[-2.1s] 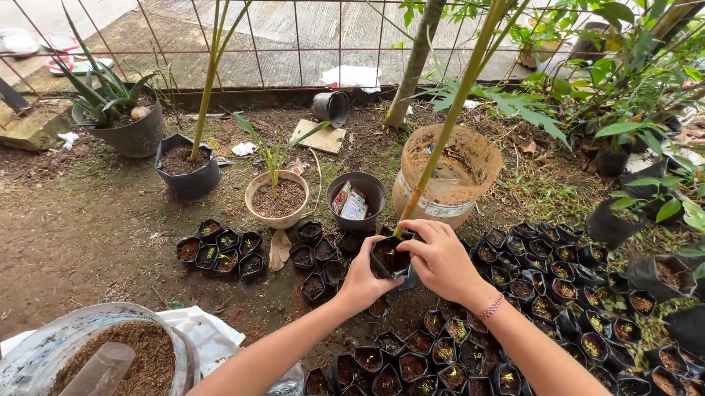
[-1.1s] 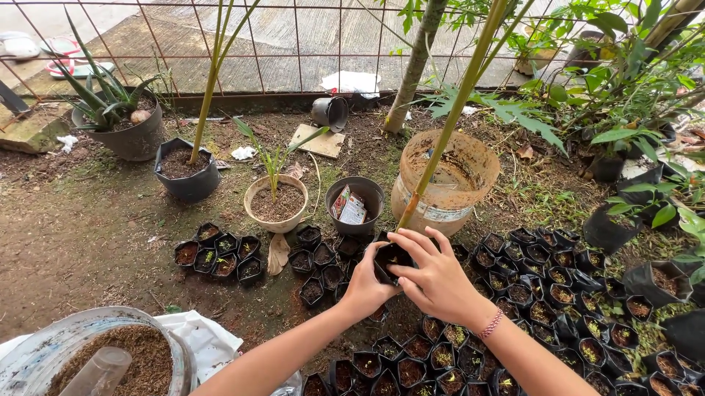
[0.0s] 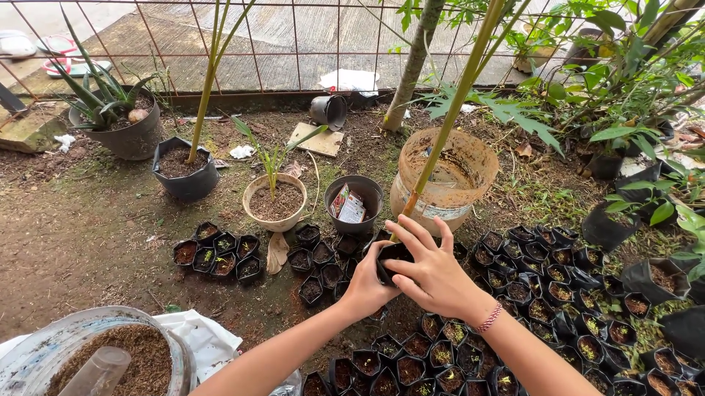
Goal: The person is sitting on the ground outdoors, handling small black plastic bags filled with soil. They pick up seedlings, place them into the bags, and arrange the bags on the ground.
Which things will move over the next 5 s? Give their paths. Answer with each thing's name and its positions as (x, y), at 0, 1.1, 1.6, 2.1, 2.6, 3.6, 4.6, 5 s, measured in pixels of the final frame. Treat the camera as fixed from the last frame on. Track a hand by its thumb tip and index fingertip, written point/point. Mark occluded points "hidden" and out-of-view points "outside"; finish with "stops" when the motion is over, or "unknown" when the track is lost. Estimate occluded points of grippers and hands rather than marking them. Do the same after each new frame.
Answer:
small black soil bag with a tiny sprout: (393, 262) (389, 258) (390, 258) (390, 259) (389, 261) (381, 259) (300, 228) (269, 228)
left hand: (404, 284)/(395, 247) (400, 277)/(388, 244) (403, 280)/(390, 247) (403, 278)/(391, 245) (399, 280)/(390, 244) (392, 281)/(382, 245) (315, 241)/(294, 226) (286, 237)/(266, 226)
right hand: (395, 276)/(389, 267) (406, 265)/(399, 261) (404, 272)/(398, 264) (402, 276)/(398, 271) (407, 270)/(407, 260) (420, 253)/(403, 257) (376, 277)/(372, 274) (315, 295)/(309, 286)

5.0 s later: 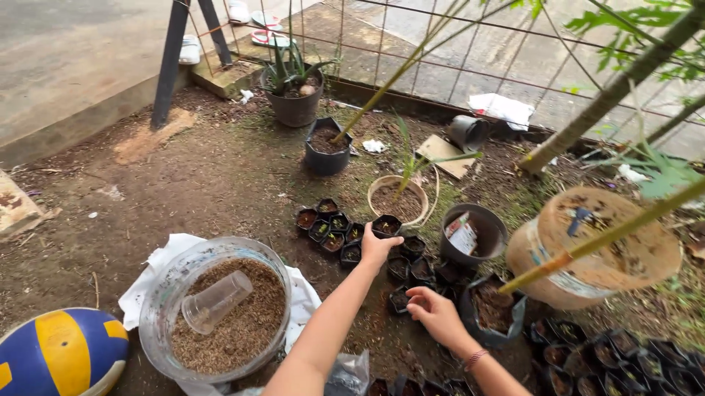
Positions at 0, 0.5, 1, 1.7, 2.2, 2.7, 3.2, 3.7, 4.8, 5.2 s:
small black soil bag with a tiny sprout: (386, 227) (316, 171) (296, 192) (304, 198) stops
small black bag of soil: hidden hidden hidden hidden hidden hidden hidden (545, 344) (545, 344) (538, 358)
left hand: (399, 242)/(383, 224) (323, 188)/(311, 164) (291, 202)/(292, 184) (293, 208)/(306, 188) (294, 200)/(289, 194) (357, 241)/(345, 227) (461, 289)/(454, 293) (544, 335)/(519, 333) (559, 330)/(557, 337) (556, 358)/(551, 367)
right hand: (412, 308)/(408, 297) (372, 270)/(370, 262) (353, 261)/(353, 252) (333, 248)/(340, 230) (335, 248)/(347, 229) (374, 289)/(382, 264) (462, 350)/(462, 346) (562, 395)/outside (618, 361)/(614, 353) (593, 362)/(583, 354)

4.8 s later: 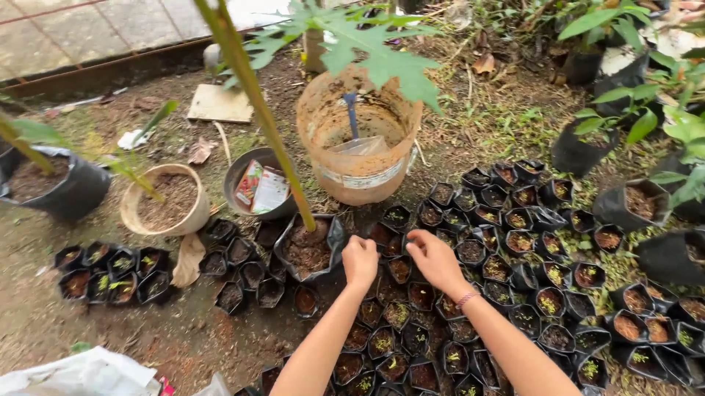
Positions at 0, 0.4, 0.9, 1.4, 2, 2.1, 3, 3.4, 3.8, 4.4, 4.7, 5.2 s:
small black bag of soil: (386, 240) (370, 272) (321, 306) (294, 317) (276, 318) (260, 311) (206, 287) (195, 295) stops
left hand: (366, 244)/(370, 248) (344, 294)/(349, 300) (291, 327)/(281, 318) (259, 339)/(260, 325) (242, 333)/(246, 322) (225, 332)/(231, 322) (197, 298)/(190, 299) (212, 298)/(182, 301) (306, 271)/(269, 257) (279, 250)/(277, 248) (279, 247)/(279, 243) (276, 238)/(278, 240)
right hand: (410, 248)/(409, 238) (376, 275)/(370, 270) (315, 321)/(309, 314) (268, 340)/(271, 326) (276, 318)/(283, 311) (286, 314)/(291, 309) (318, 311)/(317, 313) (340, 305)/(340, 306) (350, 277)/(350, 267) (290, 232)/(295, 205) (319, 258)/(341, 248) (340, 248)/(341, 243)

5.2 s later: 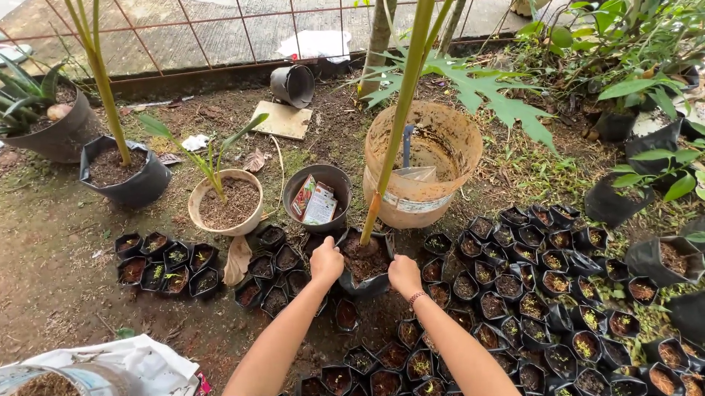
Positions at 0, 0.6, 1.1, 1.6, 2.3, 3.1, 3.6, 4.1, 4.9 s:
large black bag with a tall yellow-green stalk: (365, 262) (375, 248) stops
small black bag with green seedlings: (437, 243) (437, 243) (437, 243) (439, 242) (397, 281) outside outside outside outside
left hand: (334, 248)/(334, 250) (344, 236)/(344, 239) (350, 232)/(341, 234) (374, 254)/(370, 251) (397, 319)/(379, 255) outside/(358, 383) outside/(352, 389) outside/(351, 385) outside
right hand: (395, 265)/(392, 262) (407, 248)/(400, 240) (460, 249)/(459, 249) (453, 247)/(452, 253) (422, 272)/(418, 281) outside outside outside outside

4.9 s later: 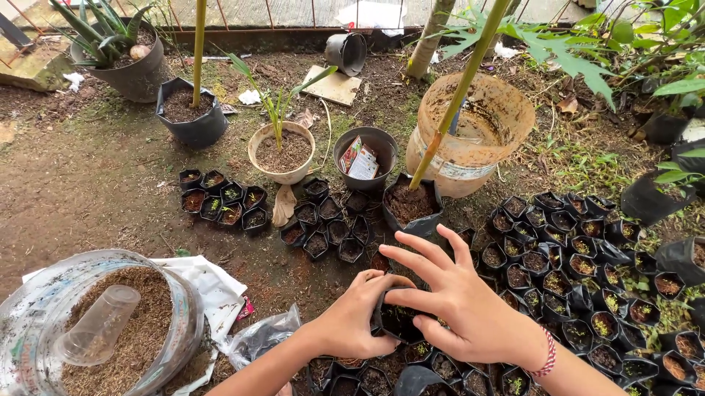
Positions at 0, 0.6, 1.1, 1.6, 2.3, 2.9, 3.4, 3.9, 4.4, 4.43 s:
small black bag with green seedlings: (399, 316) (396, 296) (394, 290) (395, 292) (282, 243) (167, 142) (152, 181) (170, 198) stops
left hand: (390, 341)/(410, 294) (390, 320)/(395, 267) (387, 322)/(391, 267) (395, 325)/(400, 276) (297, 253)/(270, 238) (186, 150)/(149, 139) (153, 194)/(140, 172) (167, 208)/(150, 191) (173, 217)/(152, 195) (170, 213)/(151, 193)
right hand: (424, 324)/(390, 301) (436, 327)/(405, 318) (433, 322)/(399, 307) (410, 299)/(420, 301) (401, 260)/(396, 248) (324, 261)/(319, 249) (259, 231)/(260, 219) (259, 239)/(261, 227) (263, 245)/(265, 232) (264, 245)/(266, 233)

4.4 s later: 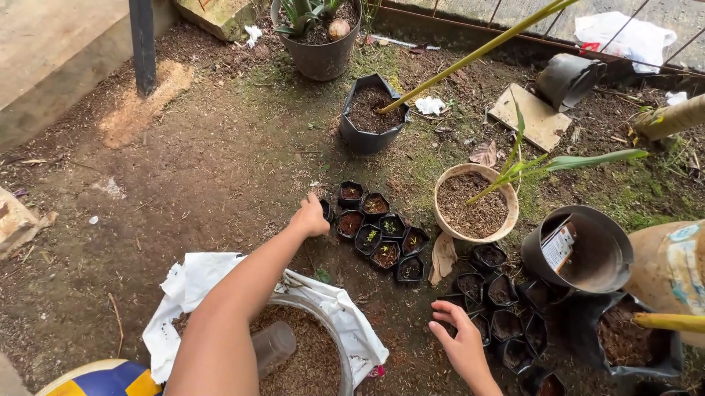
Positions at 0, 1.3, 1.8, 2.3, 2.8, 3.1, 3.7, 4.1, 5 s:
small black bag with green seedlings: (324, 211) hidden (335, 231) stops
small black bag with reddish soil: (349, 224) (352, 205) (468, 313) outside outside outside outside outside outside
left hand: (324, 230)/(310, 199) (339, 214)/(344, 222) (435, 327)/(440, 342) outside outside outside outside outside outside
right hand: (433, 328)/(434, 308) (465, 357)/(461, 340) (473, 374)/(490, 308) outside outside outside outside outside outside

